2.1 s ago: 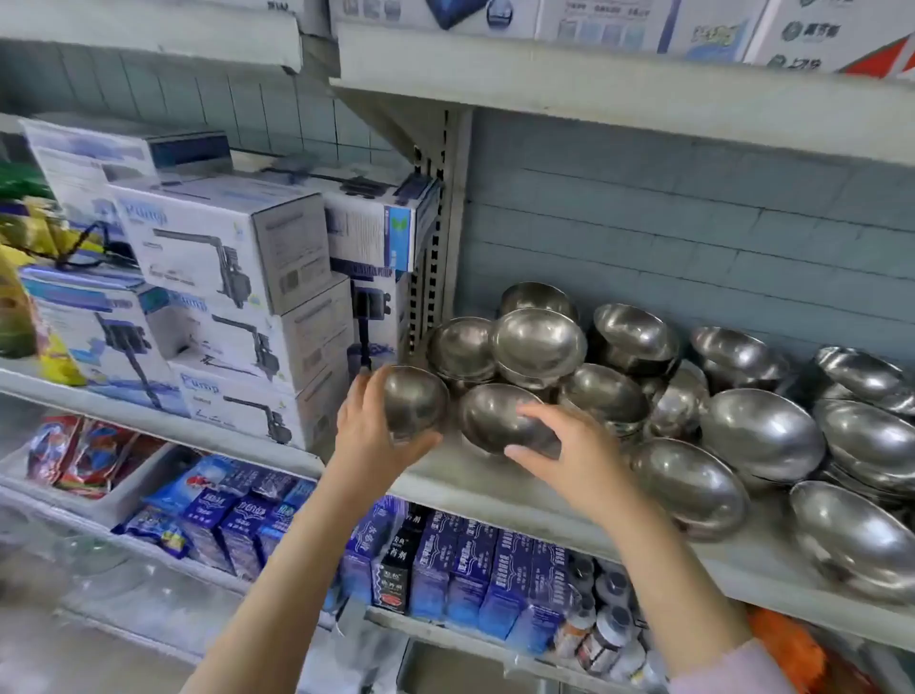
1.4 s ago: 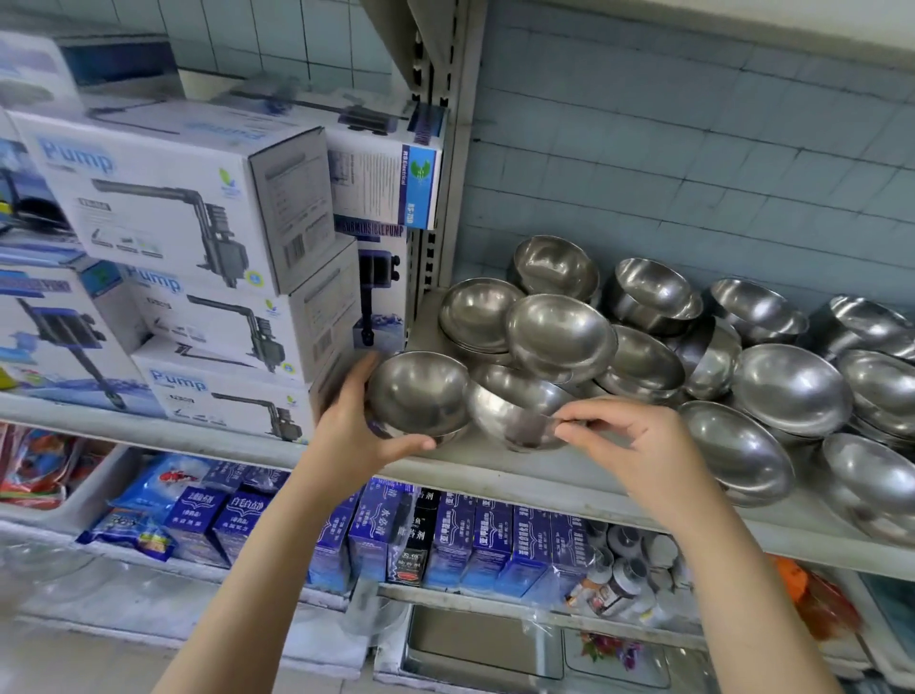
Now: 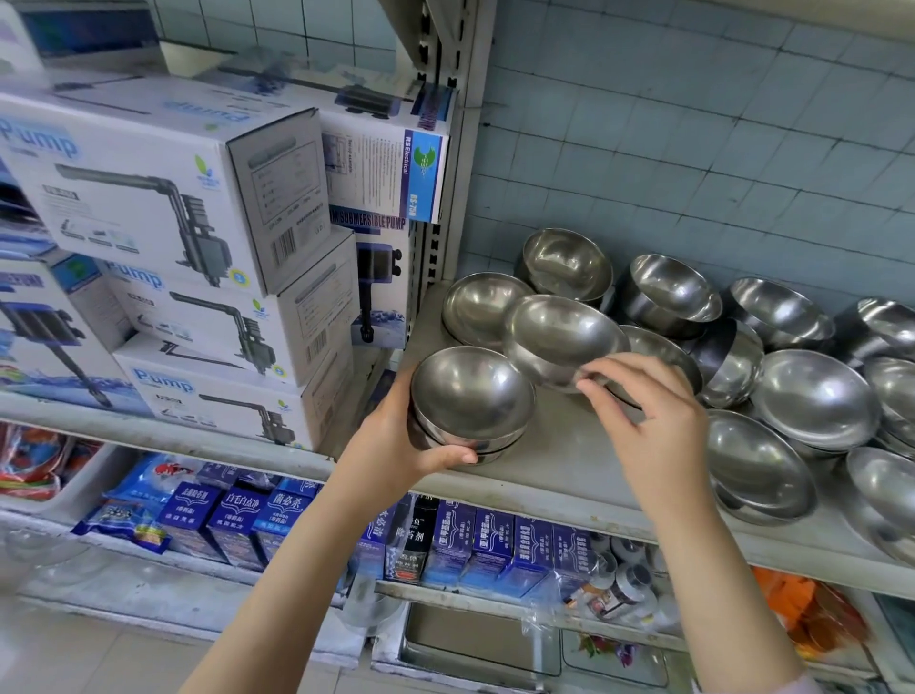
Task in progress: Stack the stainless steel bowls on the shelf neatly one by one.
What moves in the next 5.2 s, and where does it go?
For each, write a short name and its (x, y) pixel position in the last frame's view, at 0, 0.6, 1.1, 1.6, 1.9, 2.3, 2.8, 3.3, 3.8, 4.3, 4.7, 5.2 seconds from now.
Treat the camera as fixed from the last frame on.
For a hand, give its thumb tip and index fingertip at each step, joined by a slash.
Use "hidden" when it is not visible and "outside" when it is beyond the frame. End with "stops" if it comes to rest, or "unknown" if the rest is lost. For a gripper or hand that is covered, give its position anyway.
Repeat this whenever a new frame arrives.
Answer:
stainless steel bowl: (469, 441) (470, 450) (508, 449) (509, 450) (497, 452) (504, 452) (506, 452) (502, 453) (498, 450) (472, 452) (462, 440) (457, 430)
stainless steel bowl: (472, 396) (473, 436) (509, 435) (510, 436) (499, 439) (506, 440) (508, 441) (504, 442) (500, 438) (475, 441) (462, 428) (457, 419)
stainless steel bowl: (563, 342) (484, 387) (513, 386) (515, 386) (502, 424) (509, 426) (510, 427) (507, 428) (504, 426) (476, 427) (461, 416) (456, 407)
stainless steel bowl: (655, 358) (655, 358) (646, 362) (609, 320) (523, 369) (520, 371) (519, 371) (518, 371) (508, 411) (476, 411) (455, 402) (454, 392)
stainless steel bowl: hidden (641, 389) (641, 389) (641, 389) (641, 389) (641, 389) (647, 380) (646, 396) (552, 355) (517, 357) (504, 345) (499, 341)
nested pair of steel bowls: (485, 312) (485, 312) (485, 312) (485, 312) (485, 312) (485, 312) (485, 312) (485, 312) (485, 312) (485, 312) (494, 300) (568, 360)
left hand: (482, 458)/(442, 362) (492, 462)/(440, 367) (525, 456)/(466, 367) (524, 455)/(468, 362) (523, 455)/(466, 363) (522, 454)/(465, 362) (521, 455)/(465, 365) (518, 455)/(464, 362) (520, 454)/(465, 367) (501, 456)/(432, 385) (492, 445)/(411, 380) (483, 441)/(413, 375)
right hand: (587, 382)/(588, 369) (515, 430)/(513, 417) (633, 399)/(633, 384) (618, 376)/(615, 355) (544, 418)/(531, 405) (600, 394)/(596, 344) (629, 412)/(619, 424) (646, 425)/(647, 419) (547, 402)/(547, 401) (611, 344)/(597, 335) (517, 323)/(511, 326) (607, 377)/(601, 374)

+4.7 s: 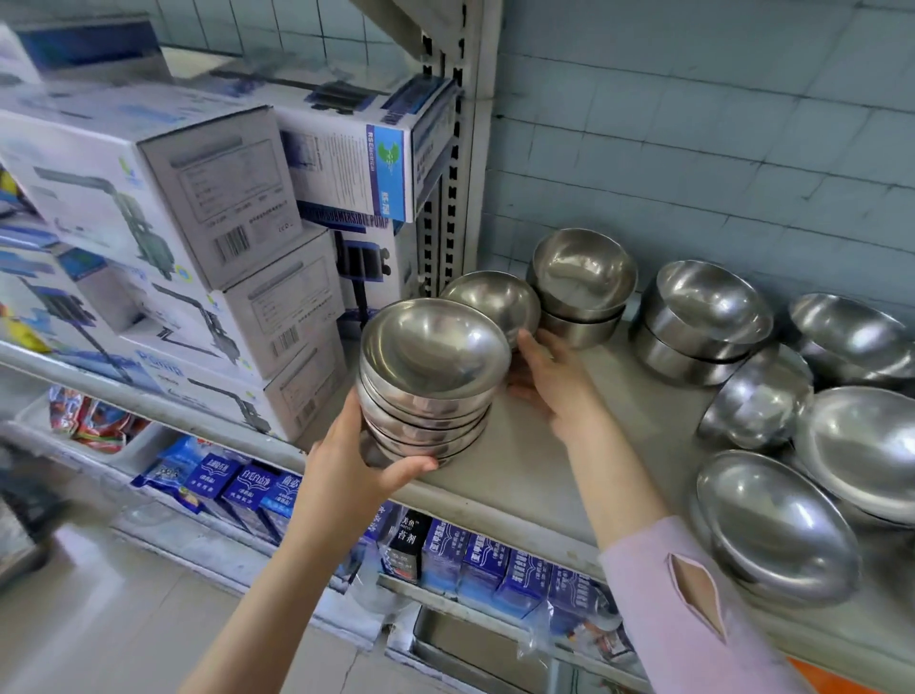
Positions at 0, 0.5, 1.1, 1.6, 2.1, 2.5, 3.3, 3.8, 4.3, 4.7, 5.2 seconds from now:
stainless steel bowl: (422, 451) (424, 438) (469, 363) (470, 364) (476, 365) (472, 364) (473, 365) (475, 364) (472, 363) stops
stainless steel bowl: (423, 438) (425, 426) (471, 352) stops
stainless steel bowl: (425, 425) (427, 414) (474, 339) stops
stainless steel bowl: (426, 409) (429, 398) (478, 324) stops
stainless steel bowl: (433, 356) (435, 350) (485, 283) (480, 281) (479, 282) (473, 282) (488, 283) stops
nested pair of steel bowls: (493, 303) (566, 375) (586, 424) stops
left hand: (443, 460)/(385, 382) (442, 454)/(389, 377) (477, 371)/(444, 312) (466, 337)/(438, 269) (467, 347)/(435, 284) (470, 361)/(438, 281) (467, 353)/(448, 288) (470, 347)/(434, 264) (466, 338)/(439, 276) (530, 497)/(517, 387) (548, 487)/(538, 389)
right hand: (516, 330)/(517, 332) (610, 397)/(608, 393) (632, 450)/(641, 450) (503, 330)/(574, 253) (490, 339)/(518, 271) (476, 349)/(530, 247) (495, 353)/(540, 257) (490, 338)/(531, 254) (478, 340)/(529, 239) (556, 498)/(596, 354) (552, 484)/(601, 362)

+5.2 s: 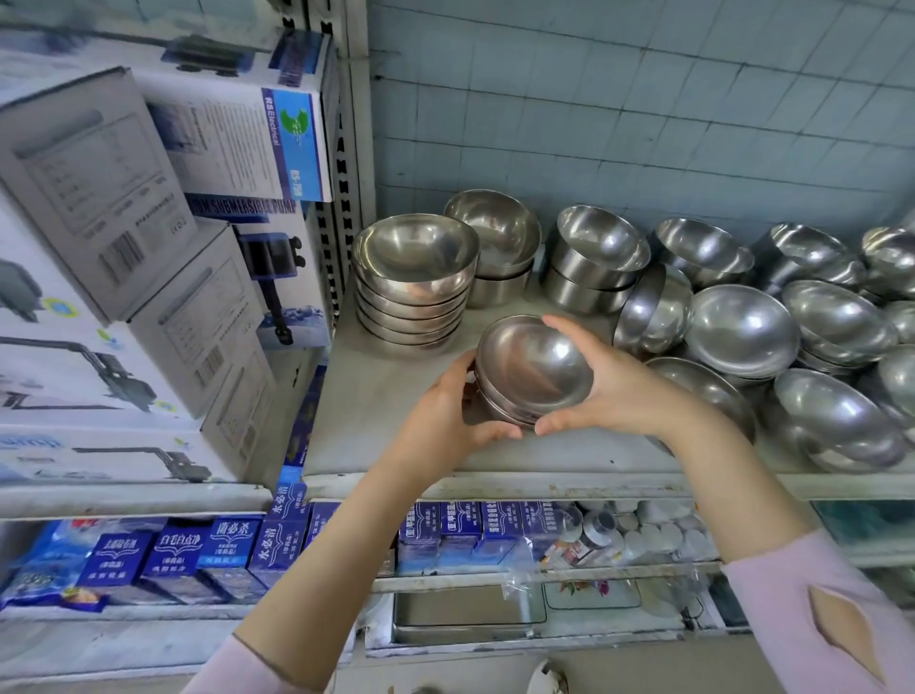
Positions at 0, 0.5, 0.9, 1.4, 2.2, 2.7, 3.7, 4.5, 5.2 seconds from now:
nested pair of steel bowls: (532, 371) (529, 376) (529, 377) (518, 407) (517, 398) (520, 398) (510, 398) (534, 400) (610, 394)
stainless steel bowl: (708, 396) (689, 408) (698, 399) (550, 356) (529, 345) (529, 344) (496, 358) (541, 381) (624, 377)
stainless steel bowl: (653, 309) (653, 309) (653, 309) (653, 309) (662, 309) (641, 338) (584, 316) (552, 334) (628, 332)
left hand: (523, 436)/(486, 350) (516, 438)/(474, 351) (518, 439)/(475, 351) (517, 442)/(481, 362) (517, 427)/(468, 345) (519, 425)/(468, 343) (516, 426)/(473, 351) (533, 427)/(490, 361) (625, 417)/(557, 356)
right hand: (532, 431)/(540, 311) (657, 438)/(730, 388) (660, 424)/(753, 360) (528, 403)/(587, 308) (631, 333)/(690, 267) (616, 368)/(669, 292) (575, 383)/(622, 286) (601, 373)/(656, 282) (720, 369)/(750, 279)

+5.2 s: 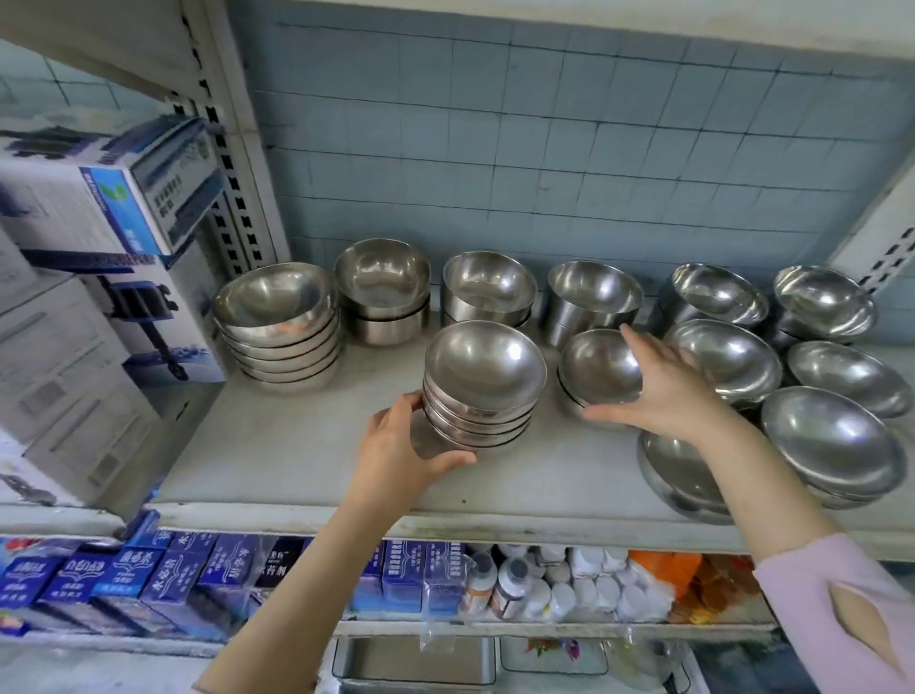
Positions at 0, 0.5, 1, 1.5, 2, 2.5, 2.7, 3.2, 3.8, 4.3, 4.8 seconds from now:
nested pair of steel bowls: (478, 432) (477, 433) (485, 436) (482, 433) (463, 428) (378, 424) stops
stainless steel bowl: (479, 415) (481, 416) (485, 419) (481, 415) (465, 409) (375, 406) stops
stainless steel bowl: (485, 371) (485, 371) (483, 403) (482, 399) (466, 393) (374, 389) stops
stainless steel bowl: (603, 368) (609, 360) (488, 340) (485, 351) (469, 344) (372, 339) stops
stainless steel bowl: (586, 409) (586, 409) (586, 409) (586, 409) (586, 409) (586, 409) (586, 409) (586, 409) (602, 387) (625, 426) (626, 438)
stainless steel bowl: (686, 475) (686, 475) (686, 475) (686, 475) (686, 475) (686, 475) (686, 475) (705, 466) (638, 445) (617, 477) (617, 481)
left hand: (476, 456)/(426, 394) (475, 457)/(423, 397) (478, 456)/(425, 394) (480, 455)/(423, 396) (466, 444)/(413, 387) (378, 437)/(321, 384) (365, 457)/(328, 430) (589, 441)/(544, 367) (600, 442)/(547, 362) (627, 476)/(560, 385) (739, 394)/(678, 292)
right hand: (579, 408)/(623, 319) (587, 389)/(629, 312) (475, 384)/(500, 279) (482, 400)/(500, 279) (539, 367)/(515, 356) (460, 348)/(426, 341) (502, 379)/(490, 368) (668, 494)/(775, 455) (639, 500)/(684, 402) (624, 501)/(660, 419) (655, 501)/(667, 406)

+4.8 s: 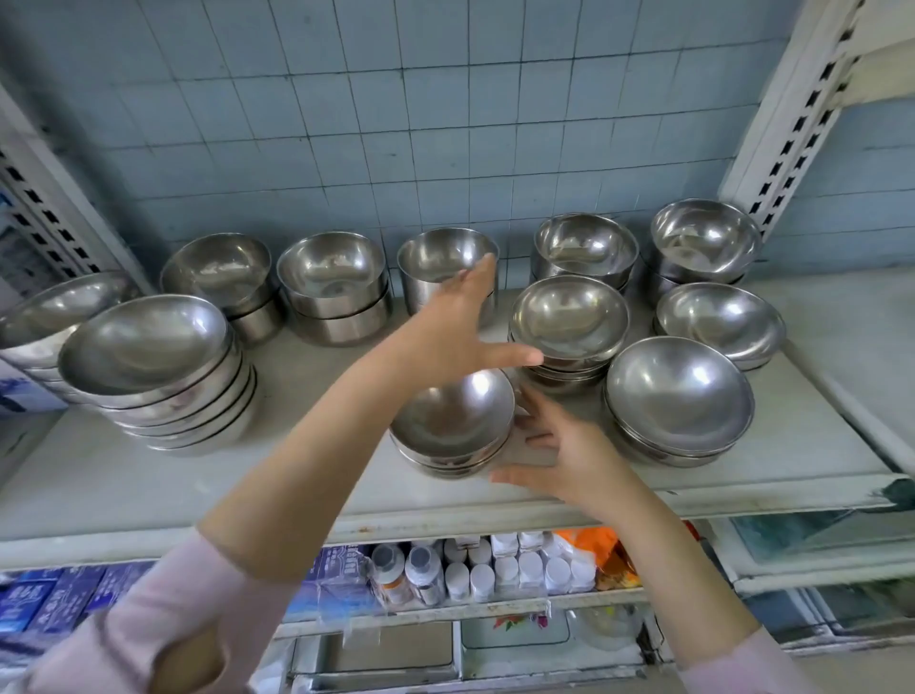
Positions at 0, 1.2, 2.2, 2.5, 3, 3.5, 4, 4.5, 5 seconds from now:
stainless steel bowl: (452, 418) (457, 446) (447, 449) (445, 450) (439, 450) (446, 451) (441, 454) (427, 453) (418, 447)
stainless steel bowl: (453, 464) (457, 465) (446, 468) (442, 470) (430, 469) (440, 468) (434, 472) (400, 475) (388, 467)
stainless steel bowl: (569, 321) (442, 392) (443, 393) (444, 393) (444, 434) (449, 435) (444, 437) (434, 437) (427, 431)
stainless steel bowl: (679, 396) (679, 396) (675, 388) (577, 341) (452, 372) (453, 372) (450, 372) (448, 403) (451, 409)
stainless steel bowl: (662, 449) (662, 449) (662, 449) (662, 449) (662, 449) (650, 407) (667, 407) (404, 339) (427, 355)
left hand: (544, 358)/(495, 250) (433, 450)/(424, 349) (451, 477)/(406, 386) (453, 473)/(405, 380) (448, 470)/(404, 382) (449, 473)/(397, 377) (449, 473)/(402, 386) (446, 472)/(396, 376) (443, 464)/(387, 373)
right hand: (487, 482)/(509, 377) (484, 473)/(495, 393) (629, 427)/(715, 354) (544, 398)/(620, 288) (423, 430)/(472, 311) (609, 435)/(706, 352) (634, 433)/(726, 361) (391, 391)/(496, 274) (433, 386)/(522, 287)

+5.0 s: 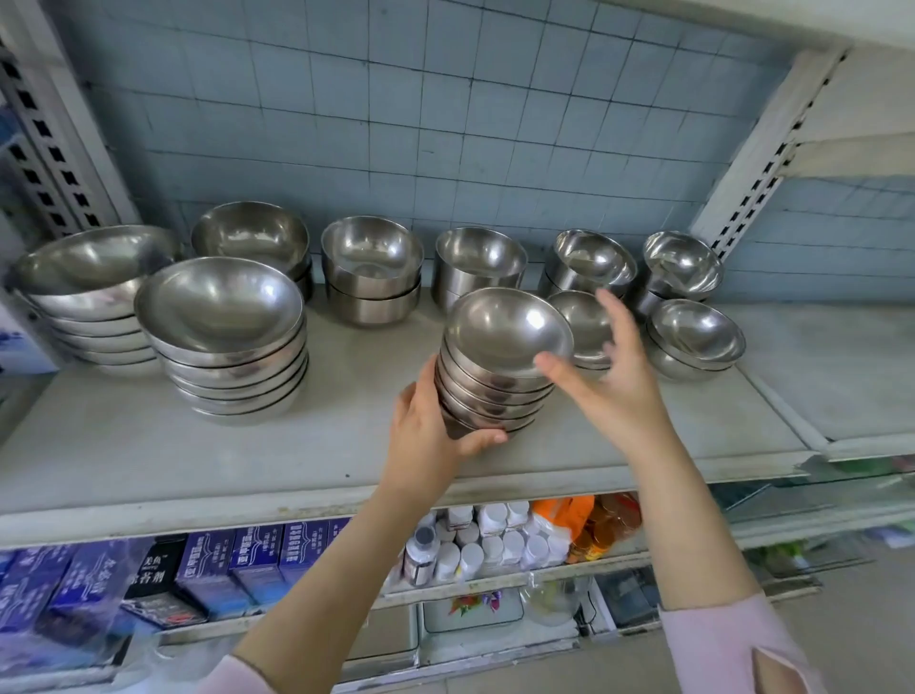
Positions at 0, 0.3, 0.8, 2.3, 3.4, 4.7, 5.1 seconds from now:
stainless steel bowl: (488, 419) (478, 404) (482, 406) (475, 403) (380, 396) stops
stainless steel bowl: (488, 431) (476, 415) (480, 417) (474, 414) (382, 409) stops
stainless steel bowl: (489, 406) (479, 391) (484, 394) (477, 391) (380, 383) stops
stainless steel bowl: (492, 391) (482, 377) (486, 379) (479, 378) (380, 368) (374, 362) (374, 362)
stainless steel bowl: (508, 338) (496, 324) (505, 321) (492, 360) (371, 342) (375, 313) (375, 313)
stainless steel bowl: (583, 328) (584, 329) (593, 317) (479, 310) (396, 283) (528, 357) (527, 357)
stainless steel bowl: (579, 368) (579, 368) (579, 368) (580, 343) (480, 384) (570, 388) (582, 391)
left hand: (513, 434)/(443, 354) (507, 417)/(422, 350) (516, 412)/(422, 347) (502, 416)/(415, 350) (414, 400)/(319, 355) (551, 407)/(488, 347) (547, 399)/(496, 347)
right hand: (534, 362)/(593, 286) (562, 354)/(618, 300) (579, 340)/(630, 288) (562, 374)/(605, 319) (391, 321)/(445, 250) (689, 358)/(751, 307) (685, 359)/(717, 322)

